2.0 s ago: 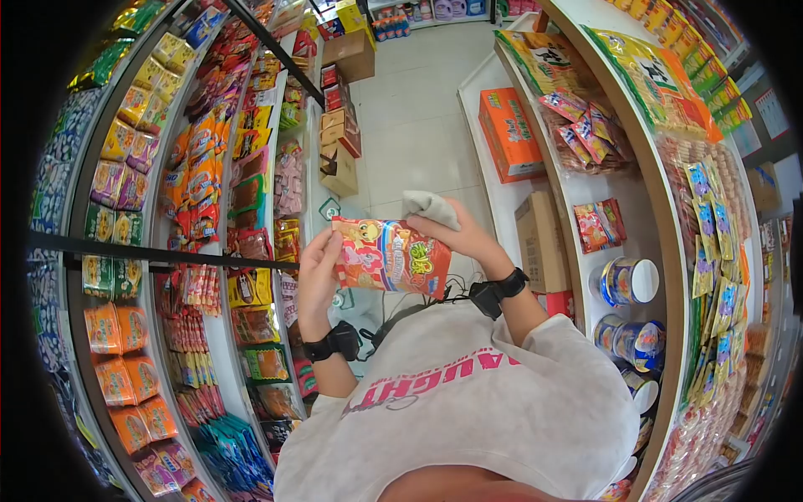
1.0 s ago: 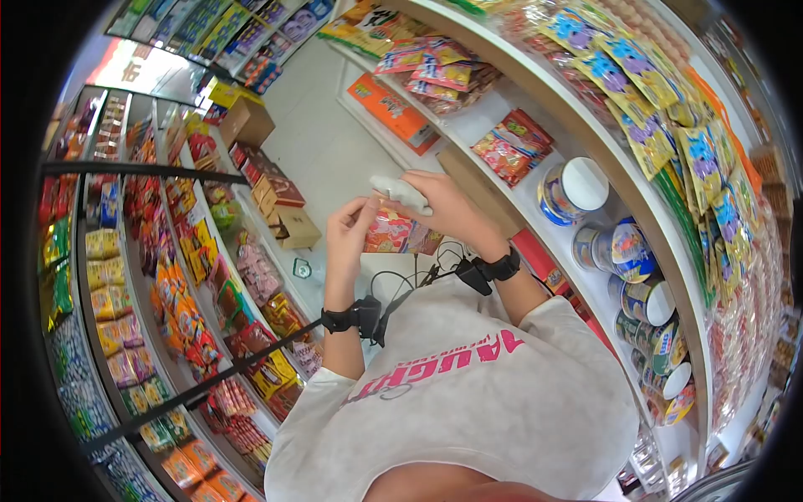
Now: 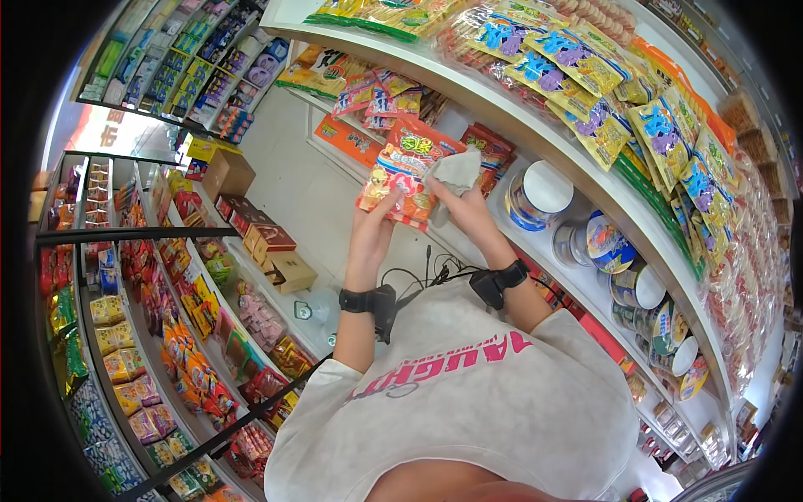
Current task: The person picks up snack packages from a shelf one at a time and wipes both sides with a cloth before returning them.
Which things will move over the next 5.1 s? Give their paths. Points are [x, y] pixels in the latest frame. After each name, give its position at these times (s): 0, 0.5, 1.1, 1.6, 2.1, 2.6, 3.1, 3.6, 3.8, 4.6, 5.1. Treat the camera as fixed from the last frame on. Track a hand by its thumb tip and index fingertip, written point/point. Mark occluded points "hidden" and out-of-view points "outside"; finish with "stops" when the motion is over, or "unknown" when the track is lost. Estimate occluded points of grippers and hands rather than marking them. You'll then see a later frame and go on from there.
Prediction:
gray cleaning cloth: [454, 176] [487, 174] [451, 167] [333, 247] [271, 365] [263, 351] [275, 370] [281, 461] [288, 496] outside outside
orange-red cartoon snack packet: [408, 173] [432, 163] [481, 148] stops
left hand: [394, 192]/[392, 175] [418, 171]/[420, 164] [318, 241]/[332, 232] [266, 374]/[274, 360] [269, 435]/[273, 423] [268, 438]/[272, 426] [290, 471]/[290, 461] outside outside outside outside
right hand: [433, 179]/[436, 168] [465, 185]/[468, 175] [445, 181]/[451, 152] [328, 260]/[328, 246] [265, 372]/[267, 358] [250, 348]/[255, 339] [266, 374]/[271, 368] [281, 467]/[281, 458] outside/[285, 495] outside outside

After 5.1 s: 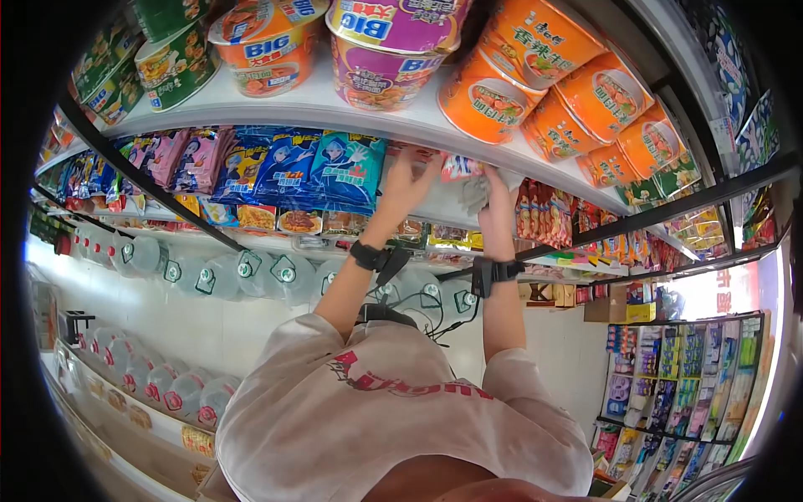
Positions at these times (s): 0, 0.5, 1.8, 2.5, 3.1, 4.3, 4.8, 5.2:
gray cleaning cloth: [483, 190] [531, 273] [591, 384] [584, 374] [581, 363] [597, 367] [581, 363] [573, 379]
pink and blue cartoon snack packet: [457, 166] [476, 243] [571, 374] [587, 354] [585, 360] [587, 369] [585, 331] [586, 344]
left hand: [435, 160]/[425, 149] [477, 234]/[478, 217] [575, 369]/[575, 360] [584, 361]/[595, 330] [587, 332]/[590, 338] [580, 343]/[585, 341] [580, 317]/[589, 318] [588, 331]/[592, 326]
right hand: [491, 162]/[501, 154] [545, 269]/[534, 258] [598, 380]/[594, 370] [581, 368]/[586, 356] [576, 361]/[593, 344] [591, 366]/[614, 350] [570, 359]/[596, 350] [576, 375]/[572, 363]

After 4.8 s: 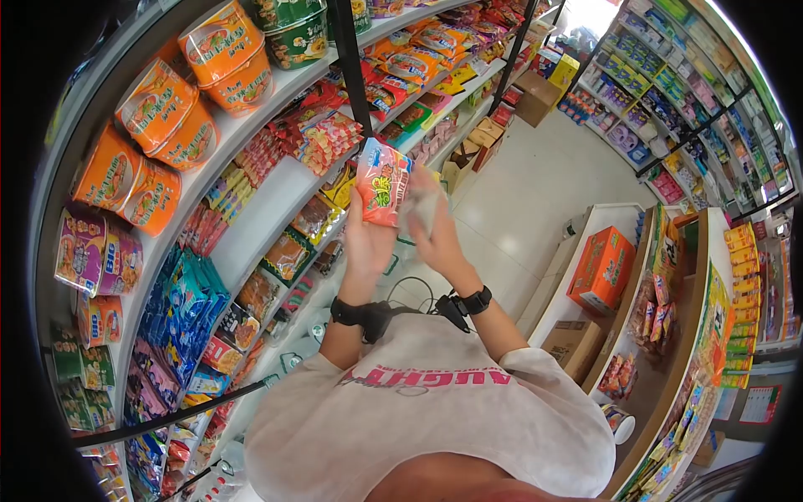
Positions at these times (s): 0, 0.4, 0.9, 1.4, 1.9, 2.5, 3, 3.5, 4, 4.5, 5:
gray cleaning cloth: [423, 207] [457, 219] [524, 222] [566, 241] [577, 229] [561, 217] [562, 195] [578, 220] [654, 273] [663, 334] [658, 347]
pink and blue cartoon snack packet: [384, 183] [403, 187] [448, 202] [502, 204] [531, 194] [519, 178] [507, 173] [531, 213] [613, 230] [659, 314] [662, 323]
left hand: [350, 188]/[378, 169] [369, 187]/[388, 170] [465, 205]/[459, 190] [534, 220]/[523, 200] [559, 210]/[555, 194] [531, 186]/[530, 170] [518, 175]/[512, 159] [540, 211]/[543, 199] [627, 240]/[623, 224] [672, 306]/[668, 300] [667, 296]/[663, 296]
right hand: [407, 218]/[422, 179] [447, 216]/[440, 209] [529, 212]/[516, 208] [566, 233]/[558, 221] [577, 224]/[567, 221] [551, 211]/[544, 213] [564, 188]/[556, 187] [579, 211]/[570, 211] [663, 268]/[652, 262] [671, 326]/[667, 323] [670, 347]/[664, 345]

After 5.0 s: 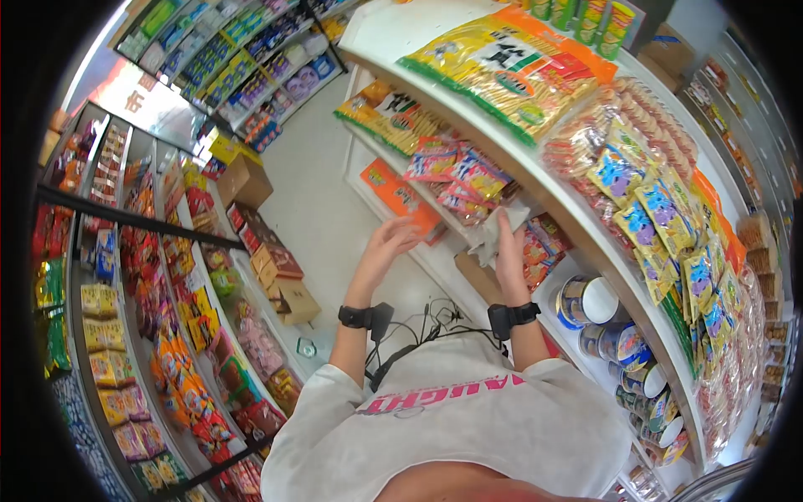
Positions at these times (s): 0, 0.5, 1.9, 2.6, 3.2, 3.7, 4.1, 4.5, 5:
gray cleaning cloth: [497, 231] [315, 357] [273, 469] outside outside outside outside outside outside
left hand: [407, 229]/[414, 218] [295, 395]/[291, 378] [270, 492]/[270, 482] outside outside outside outside outside outside
right hand: [505, 211]/[503, 208] [306, 342]/[308, 341] [252, 425]/[260, 433] [297, 501]/[293, 494] outside outside outside outside outside

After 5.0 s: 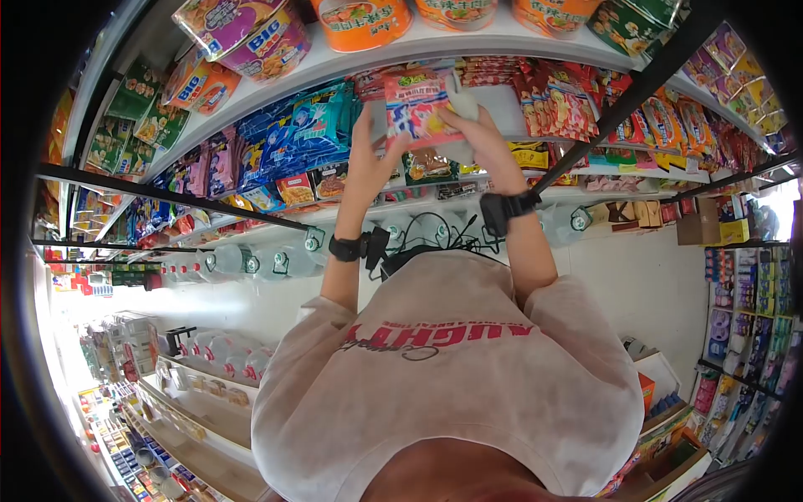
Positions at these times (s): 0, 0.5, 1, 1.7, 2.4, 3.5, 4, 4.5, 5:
gray cleaning cloth: [460, 105] [422, 173] [427, 242] [599, 368] [589, 440] [633, 407] [637, 376] [617, 402] [615, 403]
pink and blue cartoon snack packet: [422, 109] [366, 184] [385, 214] [548, 377] [599, 382] [584, 418] [589, 406] [582, 406] [573, 405]
left hand: [401, 133]/[374, 106] [348, 181]/[352, 168] [370, 215]/[372, 183] [553, 389]/[564, 346] [573, 394]/[586, 370] [615, 414]/[622, 383] [606, 415]/[613, 387] [582, 398]/[590, 371] [573, 390]/[581, 367]
right hand: [440, 110]/[437, 104] [397, 180]/[408, 166] [411, 244]/[416, 237] [591, 368]/[590, 352] [584, 446]/[598, 432] [624, 421]/[645, 392] [632, 388]/[626, 367] [628, 410]/[621, 385] [626, 410]/[620, 385]

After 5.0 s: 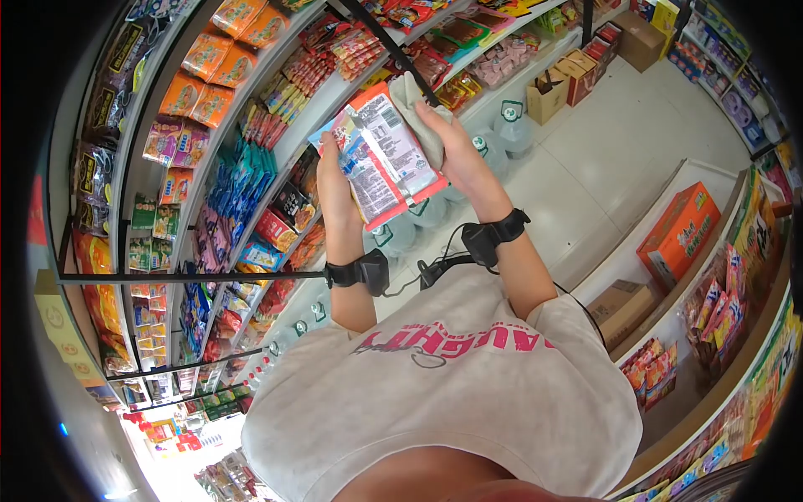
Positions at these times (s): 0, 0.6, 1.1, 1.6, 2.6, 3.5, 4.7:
gray cleaning cloth: [418, 115] [404, 109] [395, 138] [520, 91] [433, 106] [667, 216] [756, 283]
pink and blue cartoon snack packet: [380, 154] [373, 117] [370, 99] [457, 81] [410, 79] [618, 94] [754, 270]
left hand: [326, 135]/[349, 126] [357, 129]/[342, 113] [323, 106]/[355, 83] [419, 52]/[447, 48] [397, 85]/[409, 75] [593, 77]/[601, 72] [742, 250]/[741, 249]
right hand: [422, 105]/[400, 102] [394, 135]/[397, 107] [400, 158]/[392, 120] [496, 98]/[501, 90] [412, 95]/[425, 97] [687, 218]/[676, 208] [759, 273]/[754, 280]

